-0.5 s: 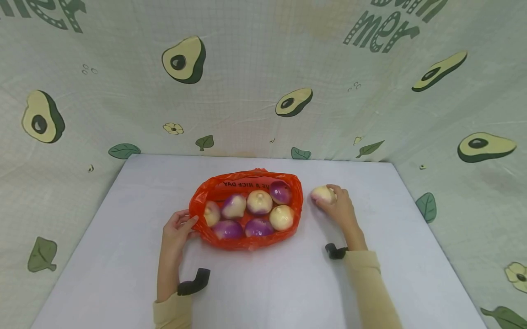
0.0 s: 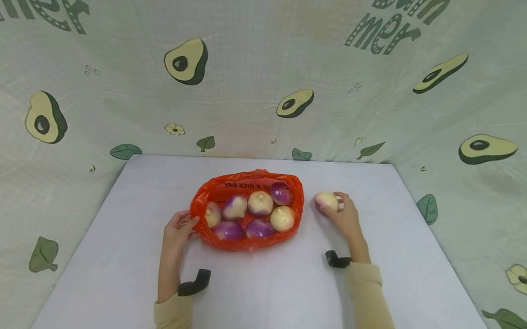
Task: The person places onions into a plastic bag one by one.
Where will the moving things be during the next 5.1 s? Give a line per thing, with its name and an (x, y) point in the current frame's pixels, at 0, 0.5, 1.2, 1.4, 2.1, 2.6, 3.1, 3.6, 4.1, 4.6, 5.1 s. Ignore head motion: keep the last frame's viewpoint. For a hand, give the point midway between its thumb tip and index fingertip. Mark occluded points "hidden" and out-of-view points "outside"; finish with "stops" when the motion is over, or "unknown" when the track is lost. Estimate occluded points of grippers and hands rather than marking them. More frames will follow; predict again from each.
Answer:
pale purple-tinged onion: (326, 202) (322, 196) (275, 198) (258, 197) (240, 187) (231, 185) (225, 187) (220, 192) stops
right hand: (332, 201) (331, 196) (278, 198) (260, 197) (241, 186) (232, 183) (225, 189) (222, 204) (230, 203) (260, 218) (267, 262)

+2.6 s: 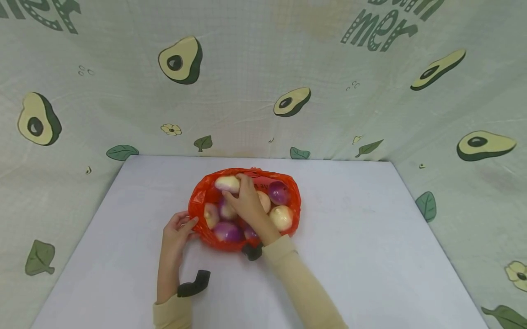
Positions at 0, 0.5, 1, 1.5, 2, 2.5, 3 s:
pale purple-tinged onion: (228, 185) (222, 187) (218, 192) stops
right hand: (229, 183) (223, 189) (220, 204) (228, 203) (258, 218) (265, 262) (261, 254)

